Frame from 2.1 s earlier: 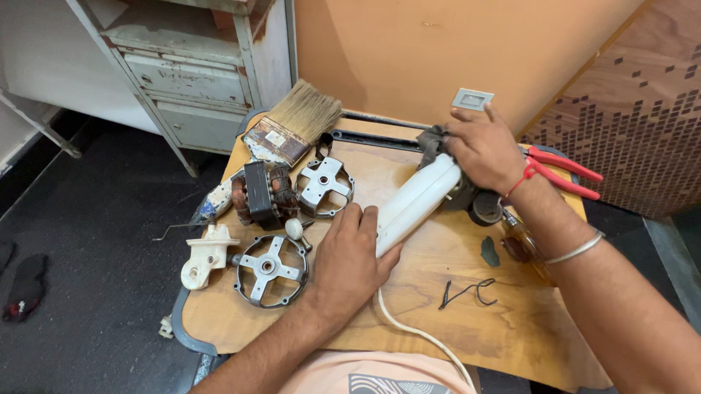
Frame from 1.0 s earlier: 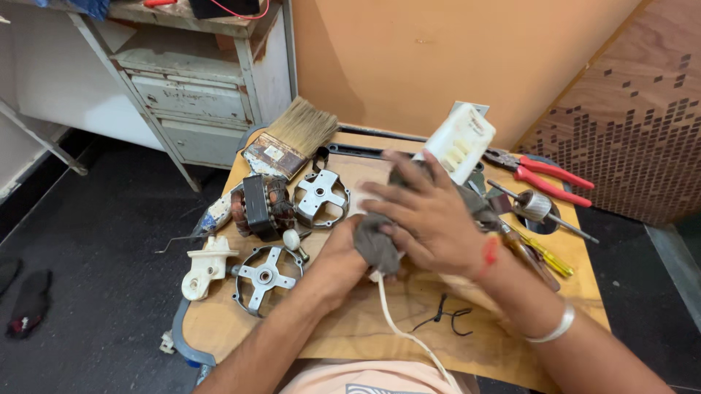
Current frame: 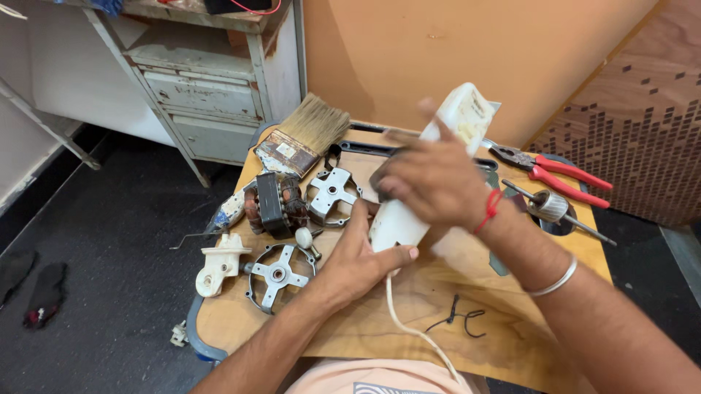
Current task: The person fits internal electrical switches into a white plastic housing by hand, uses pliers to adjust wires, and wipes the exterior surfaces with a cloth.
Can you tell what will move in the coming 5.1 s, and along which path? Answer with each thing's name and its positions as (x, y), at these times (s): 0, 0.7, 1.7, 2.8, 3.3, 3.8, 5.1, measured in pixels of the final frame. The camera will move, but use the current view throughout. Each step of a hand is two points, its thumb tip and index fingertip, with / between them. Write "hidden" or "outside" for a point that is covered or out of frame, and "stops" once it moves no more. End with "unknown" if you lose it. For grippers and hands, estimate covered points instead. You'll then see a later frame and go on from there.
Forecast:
white plastic housing with cord: (429, 175) (424, 155) (442, 142) (448, 166) (451, 173) (444, 187) (435, 179)
dark gray cloth: (386, 181) (364, 193) (423, 171) (507, 72) (519, 68) (467, 87) (482, 112)
left hand: (413, 250)/(390, 214) (405, 243)/(384, 196) (415, 218)/(424, 189) (425, 255)/(406, 215) (471, 213)/(433, 169) (458, 220)/(419, 182) (463, 212)/(426, 170)
right hand: (384, 183)/(384, 179) (364, 221)/(354, 207) (452, 176)/(432, 160) (503, 45)/(484, 58) (515, 31)/(496, 47) (438, 87)/(466, 86) (473, 91)/(486, 58)

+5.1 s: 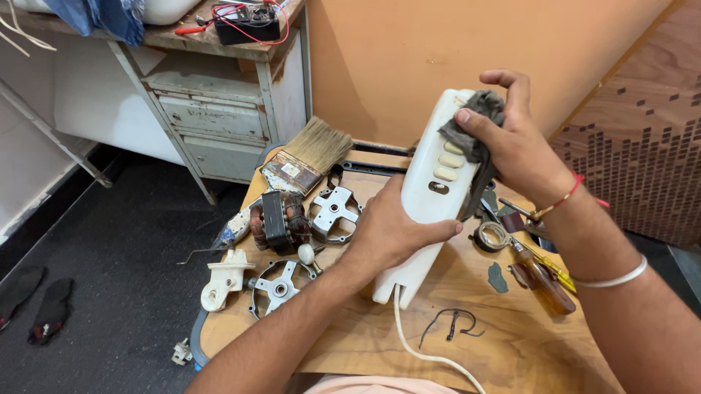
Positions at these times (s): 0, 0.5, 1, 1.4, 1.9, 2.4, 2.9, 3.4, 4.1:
dark gray cloth: (476, 134) (486, 132) (486, 153) (503, 156) (484, 156) (529, 158) (484, 155) (515, 164) (495, 163)
left hand: (458, 229)/(423, 187) (457, 238)/(416, 189) (453, 238)/(413, 196) (453, 243)/(414, 191) (451, 242)/(416, 190) (451, 244)/(421, 194) (457, 247)/(421, 196) (452, 247)/(417, 202) (452, 247)/(414, 196)
right hand: (468, 114)/(480, 84) (488, 91)/(477, 118) (474, 128)/(466, 128) (488, 136)/(475, 128) (473, 129)/(466, 130) (513, 127)/(474, 114) (459, 125)/(457, 136) (486, 149)/(477, 134) (485, 131)/(470, 124)

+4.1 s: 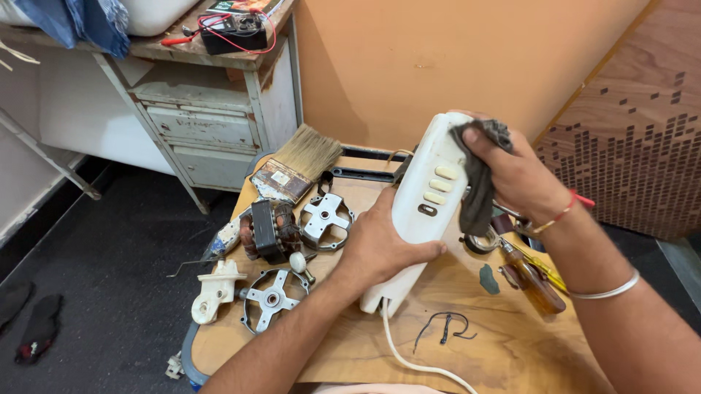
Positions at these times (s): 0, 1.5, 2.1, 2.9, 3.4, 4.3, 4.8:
white plastic housing with cord: (424, 210) (418, 216) (386, 194) (429, 234) (406, 213) (398, 181) (387, 186)
dark gray cloth: (480, 162) (460, 162) (426, 189) (447, 139) (442, 191) hidden hidden
left hand: (440, 247)/(403, 198) (441, 253)/(405, 212) (361, 171)/(408, 186) (413, 202)/(447, 240) (383, 174)/(433, 191) (367, 178)/(414, 176) (425, 190)/(404, 182)
right hand: (468, 132)/(453, 125) (465, 119)/(460, 124) (379, 273)/(391, 204) (422, 97)/(427, 109) (434, 176)/(419, 128) (408, 249)/(422, 194) (417, 264)/(435, 204)

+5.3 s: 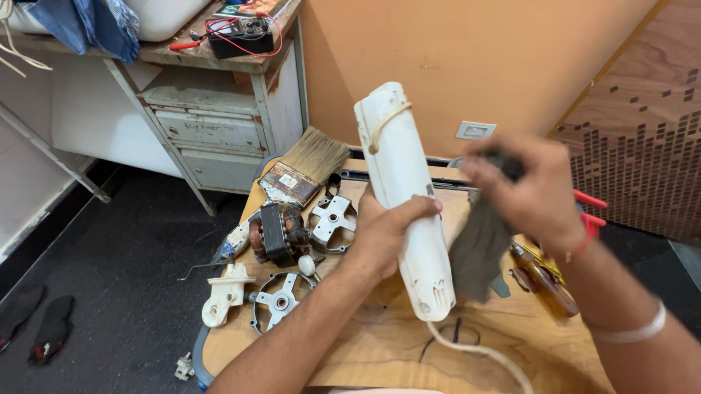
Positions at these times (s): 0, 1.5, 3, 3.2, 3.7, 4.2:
white plastic housing with cord: (405, 199) (445, 187) (438, 185) (445, 193) (422, 190) (409, 193)
dark gray cloth: (484, 224) (507, 149) (414, 218) (487, 254) (583, 316) (557, 346)
left hand: (435, 205)/(420, 182) (449, 231)/(412, 200) (443, 249)/(419, 207) (451, 246)/(429, 200) (429, 213)/(433, 202) (409, 199)/(424, 198)
right hand: (468, 167)/(472, 154) (454, 69)/(459, 97) (444, 232)/(437, 243) (565, 223)/(558, 254) (693, 259)/(672, 304) (503, 359)/(504, 331)

